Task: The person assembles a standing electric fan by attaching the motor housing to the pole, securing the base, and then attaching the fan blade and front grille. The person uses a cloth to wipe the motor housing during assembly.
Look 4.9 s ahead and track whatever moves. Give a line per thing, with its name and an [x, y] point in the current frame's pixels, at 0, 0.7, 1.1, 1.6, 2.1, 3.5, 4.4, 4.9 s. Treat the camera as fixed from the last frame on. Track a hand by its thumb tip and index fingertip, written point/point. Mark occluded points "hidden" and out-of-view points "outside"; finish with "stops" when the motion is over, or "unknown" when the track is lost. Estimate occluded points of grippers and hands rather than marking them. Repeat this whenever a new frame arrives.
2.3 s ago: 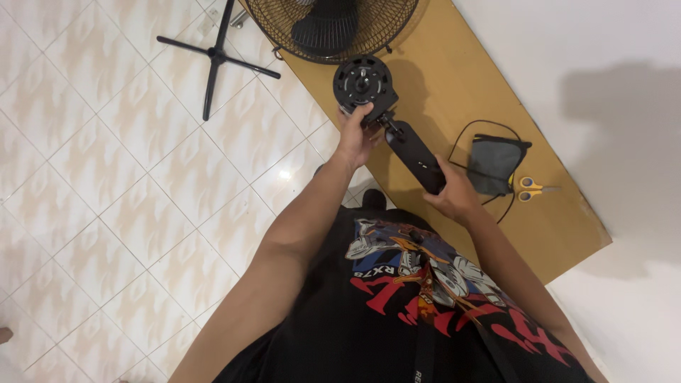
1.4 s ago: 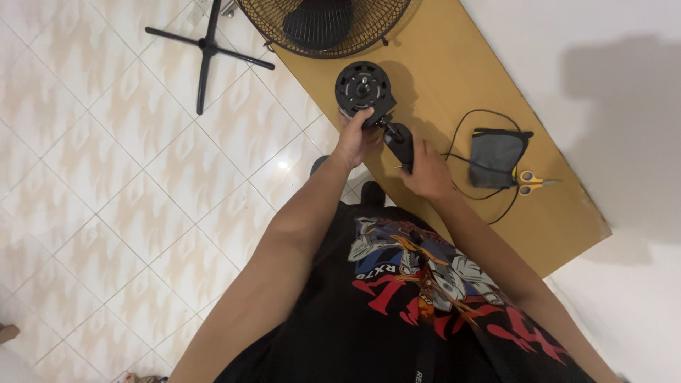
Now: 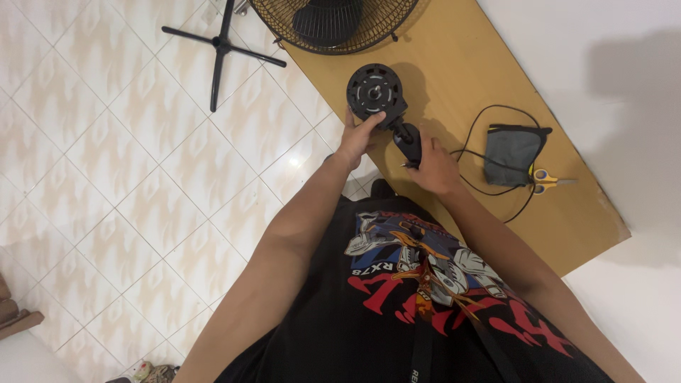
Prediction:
black fan motor with pole: [402, 134] [406, 138] [446, 155] stops
black power cord: [481, 156] [481, 156] [504, 167] [519, 172] [512, 171] [515, 193] [502, 209] [431, 208]
left hand: [383, 116]/[349, 104] [378, 118]/[349, 107] [380, 133]/[342, 118] [412, 155]/[416, 159] [410, 190]/[430, 175] [402, 137]/[418, 140] [374, 83]/[385, 95] [386, 91]/[397, 101]
right hand: [407, 169]/[424, 124] [406, 164]/[426, 130] [442, 148]/[447, 132] [421, 169]/[417, 147] [465, 144]/[463, 134] [444, 178]/[439, 174] [433, 192]/[425, 184] [455, 177]/[445, 172]

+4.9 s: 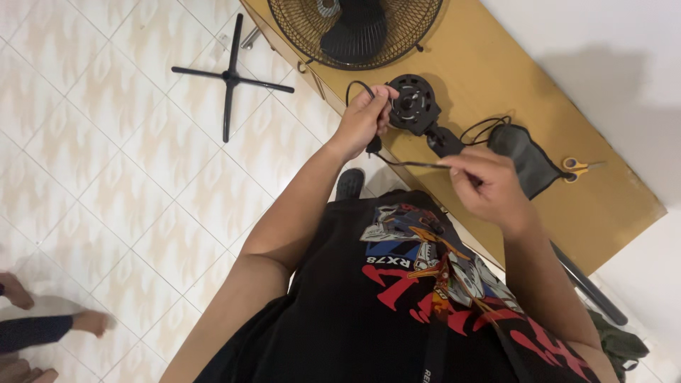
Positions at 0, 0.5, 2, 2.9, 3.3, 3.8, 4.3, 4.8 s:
black power cord: [383, 159] [420, 146] [426, 144] [335, 85] [341, 109] [400, 138] [424, 148] [420, 130]
left hand: [385, 91]/[396, 100] [409, 181]/[396, 201] [428, 169]/[406, 194] [362, 72]/[377, 72] [362, 116]/[355, 114] [407, 145]/[385, 159] [430, 131]/[431, 150] [432, 120]/[445, 130]
right hand: [454, 167]/[443, 162] [480, 92]/[481, 89] [439, 121]/[440, 114] [434, 140]/[431, 129] [450, 125]/[447, 124] [457, 113]/[451, 115] [428, 151]/[434, 143] [421, 147]/[417, 141]

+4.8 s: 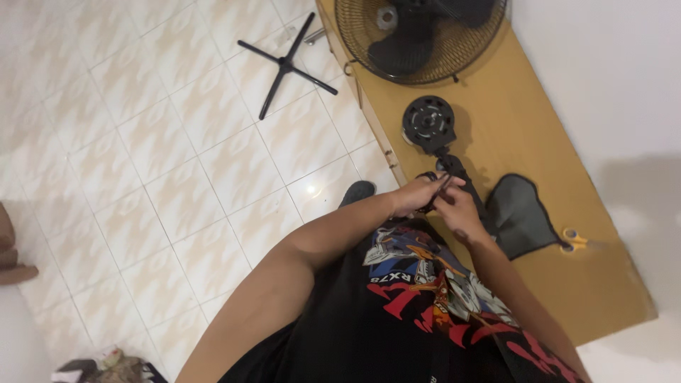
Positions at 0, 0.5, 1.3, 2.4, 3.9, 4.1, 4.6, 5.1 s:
black power cord: [436, 183] [444, 160] [513, 139] [444, 167] [377, 125] [375, 124] [451, 203] [444, 197]
left hand: [449, 175]/[460, 187] [453, 175]/[448, 173] [418, 187]/[417, 180] [433, 152]/[418, 183] [363, 91]/[369, 89] [379, 108]/[360, 93] [439, 195]/[406, 214] [453, 202]/[434, 217]
right hand: [435, 199]/[431, 193] [442, 174]/[441, 164] [520, 151]/[523, 147] [488, 186]/[500, 170] [453, 215]/[456, 216] [452, 218]/[455, 219] [473, 206]/[477, 204] [465, 187]/[460, 186]

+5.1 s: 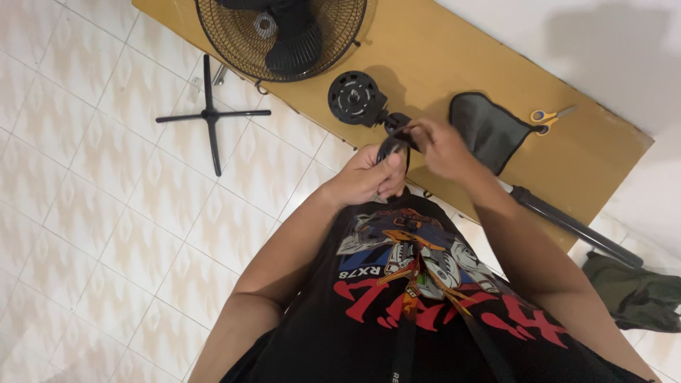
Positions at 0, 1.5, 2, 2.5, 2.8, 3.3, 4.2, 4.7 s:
black fan motor with pole: [396, 124] [463, 191] [420, 178] [391, 152] [381, 141] [366, 130] [335, 131] [351, 120]
black power cord: [393, 152] [411, 144] [411, 155] [400, 125] [404, 121] [411, 117] [380, 121] [342, 140]
left hand: [392, 157]/[385, 179] [423, 145]/[409, 164] [414, 151]/[406, 173] [363, 115]/[369, 134] [378, 154]/[370, 170] [354, 146]/[371, 105] [360, 119]/[352, 121] [390, 148]/[389, 154]
right hand: [414, 130]/[410, 130] [403, 186]/[404, 172] [428, 196]/[435, 181] [444, 186]/[447, 176] [455, 186]/[446, 170] [463, 185]/[442, 171] [407, 149]/[402, 106] [354, 149]/[354, 113]

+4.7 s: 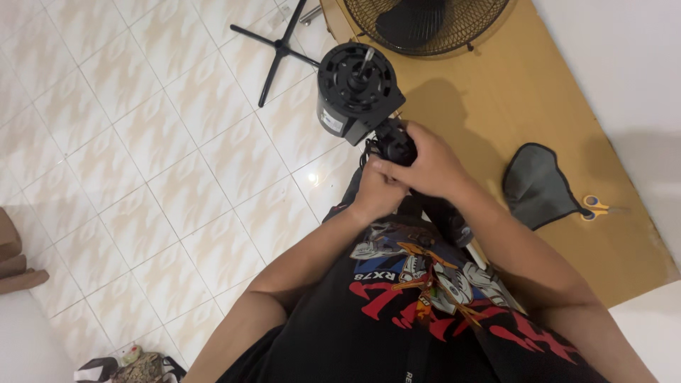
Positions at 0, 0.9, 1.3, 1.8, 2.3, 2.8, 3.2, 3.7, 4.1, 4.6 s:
black fan motor with pole: [392, 138] [428, 143] [396, 141] [338, 122] [305, 107] [328, 86] [359, 126] [376, 154] [383, 157] [385, 164]
black power cord: [369, 151] [395, 157] [367, 152] [337, 138] [307, 123] [277, 109] [317, 127] [330, 136] [330, 145] [336, 145]
grey and yellow cloth: [538, 187] [538, 187] [538, 187] [538, 187] [531, 183] [470, 152] [436, 89] [411, 110] [461, 92] [431, 80]
left hand: [412, 177]/[408, 181] [431, 172]/[425, 157] [423, 178]/[417, 153] [356, 133]/[345, 108] [329, 122]/[317, 100] [346, 130]/[332, 100] [365, 167]/[351, 151] [368, 182]/[351, 162] [369, 188]/[351, 171] [370, 194]/[354, 175]
right hand: [381, 166]/[394, 131] [437, 130]/[419, 104] [396, 151]/[394, 129] [371, 140]/[363, 112] [497, 179]/[550, 158] [475, 143]/[476, 131] [422, 151]/[412, 110] [418, 133]/[426, 108] [476, 81]/[463, 75] [430, 98]/[428, 90]

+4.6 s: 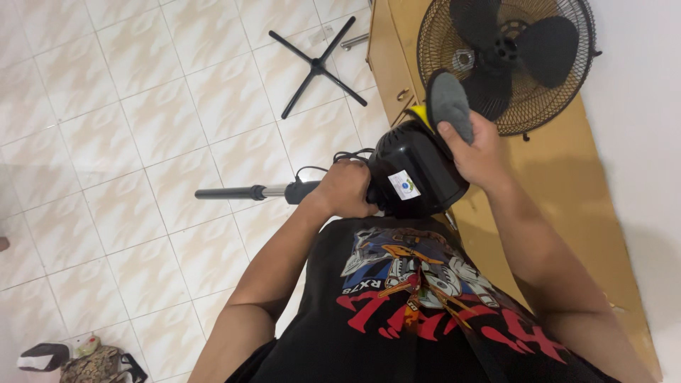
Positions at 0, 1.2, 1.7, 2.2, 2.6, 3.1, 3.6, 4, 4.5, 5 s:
black fan motor with pole: [392, 181] [401, 168] [381, 133] [374, 132] [382, 139] [376, 134] [375, 132] [365, 128] [367, 132] [358, 117]
black power cord: [346, 157] [351, 152] [334, 144] [331, 148] [334, 154] [330, 148] [329, 148] [323, 148] [322, 150] [317, 139]
grey and yellow cloth: [447, 106] [436, 111] [455, 148] [449, 147] [442, 163] [436, 163] [445, 155] [468, 161] [441, 181] [447, 171]
left hand: [373, 208]/[360, 188] [376, 206]/[362, 191] [376, 184]/[376, 172] [375, 186]/[377, 170] [379, 189]/[376, 172] [379, 183]/[382, 168] [376, 183]/[379, 164] [369, 182]/[370, 167] [372, 181]/[371, 164] [371, 167]/[370, 150]
right hand: [442, 123]/[440, 116] [452, 145]/[429, 138] [449, 138]/[456, 122] [470, 150]/[458, 129] [438, 154]/[442, 144] [431, 166]/[431, 156] [432, 168]/[438, 160] [483, 148]/[484, 124] [448, 148]/[459, 146] [467, 146]/[477, 136]

